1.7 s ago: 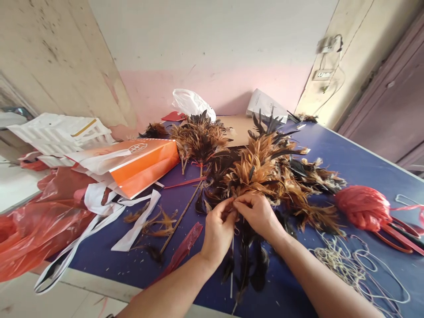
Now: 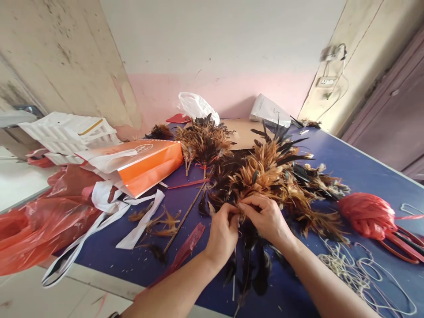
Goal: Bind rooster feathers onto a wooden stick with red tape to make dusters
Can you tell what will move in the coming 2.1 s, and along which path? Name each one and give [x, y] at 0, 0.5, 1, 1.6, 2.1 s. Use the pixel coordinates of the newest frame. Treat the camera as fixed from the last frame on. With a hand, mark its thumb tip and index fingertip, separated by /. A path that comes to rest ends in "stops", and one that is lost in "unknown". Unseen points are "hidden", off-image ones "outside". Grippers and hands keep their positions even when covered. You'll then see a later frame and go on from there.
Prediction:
rooster feather duster on wooden stick: [260, 175] [263, 174] [263, 177] [251, 175] [221, 171]
left hand: [237, 215]/[240, 214] [242, 214]/[243, 208] [241, 213]/[244, 219] [238, 210]/[240, 212] [221, 197]/[221, 200]
right hand: [243, 203]/[239, 208] [250, 195]/[247, 200] [236, 211]/[235, 218] [241, 217]/[238, 222] [252, 197]/[247, 194]

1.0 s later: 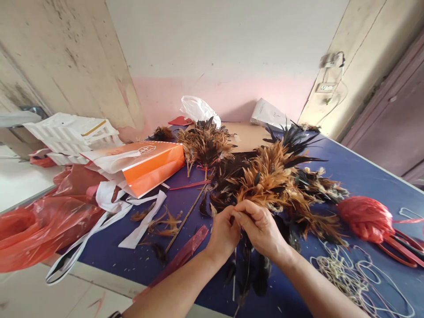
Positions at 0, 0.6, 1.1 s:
rooster feather duster on wooden stick: [262, 179] [251, 177] [222, 173]
left hand: [241, 214]/[244, 220] [238, 211]/[241, 213] [222, 198]/[221, 201]
right hand: [237, 211]/[235, 218] [241, 217]/[239, 222] [252, 199]/[247, 196]

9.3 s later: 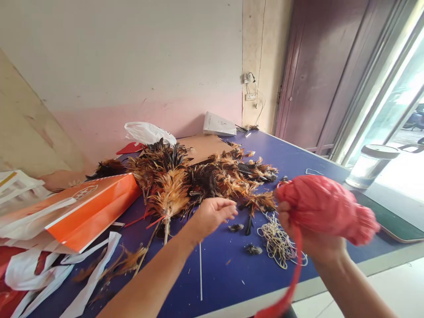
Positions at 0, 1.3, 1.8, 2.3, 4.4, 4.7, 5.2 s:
ball of red plastic tape: [325, 208] hidden hidden [281, 161] hidden [239, 220] [239, 223]
red-handled scissors: hidden [292, 191] [292, 191] hidden [281, 214] [275, 212] [272, 211]
long strip of red plastic tape: hidden hidden hidden [183, 246] hidden [153, 259] [152, 259]

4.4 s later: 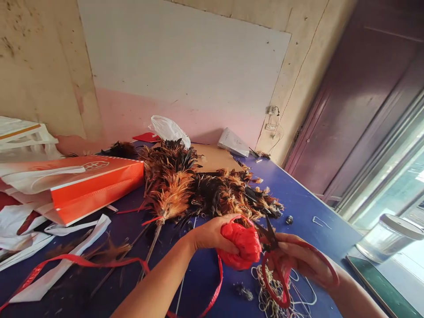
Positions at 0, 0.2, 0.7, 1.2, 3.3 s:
ball of red plastic tape: hidden [243, 251] [241, 255] [249, 267] [205, 271]
red-handled scissors: [286, 261] [280, 256] [276, 253] [285, 266] [285, 236]
long strip of red plastic tape: hidden [141, 263] [141, 263] [144, 264] [167, 289]
right hand: [281, 243]/[261, 237] [268, 247]/[256, 247] [266, 233]/[265, 253] [277, 243]/[273, 266] [280, 231]/[281, 222]

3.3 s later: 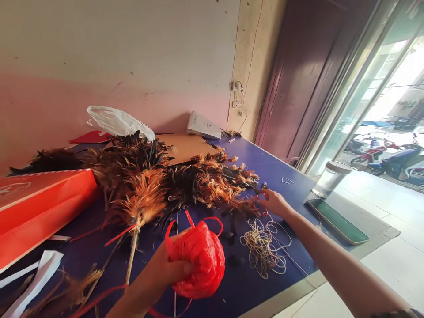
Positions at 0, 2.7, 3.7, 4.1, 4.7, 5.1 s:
ball of red plastic tape: [197, 261] [286, 185] stops
long strip of red plastic tape: [149, 307] [178, 250] [142, 305] [144, 306] [155, 310] [153, 308]
left hand: [194, 268]/[202, 251] [167, 215]/[168, 208] [189, 236]/[194, 229] [190, 238]/[195, 235] [188, 228]/[190, 236] [182, 225]/[186, 231]

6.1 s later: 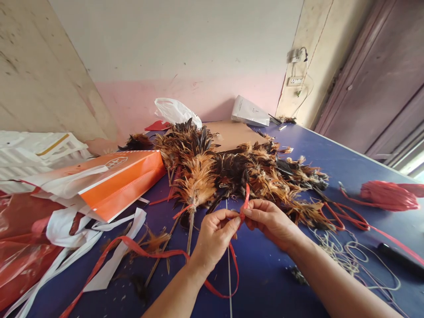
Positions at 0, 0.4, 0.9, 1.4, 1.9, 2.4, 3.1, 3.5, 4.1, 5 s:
long strip of red plastic tape: [217, 294] [216, 294] [215, 290] [215, 290] [215, 289] [215, 288] [214, 287] [215, 286] [214, 276] [212, 281]
left hand: [243, 217]/[244, 221] [242, 217]/[242, 222] [241, 216]/[239, 221] [240, 215]/[237, 217] [237, 213]/[237, 217] [237, 212]/[237, 218] [239, 213]/[238, 217] [243, 217]/[243, 220] [223, 203]/[222, 204] [222, 201]/[232, 212]
right hand: [244, 210]/[247, 217] [247, 210]/[247, 213] [242, 214]/[246, 220] [238, 220]/[241, 223] [240, 216]/[242, 220] [243, 211]/[245, 216] [241, 211]/[243, 215] [240, 214]/[244, 218] [263, 192]/[260, 197] [231, 227]/[235, 225]

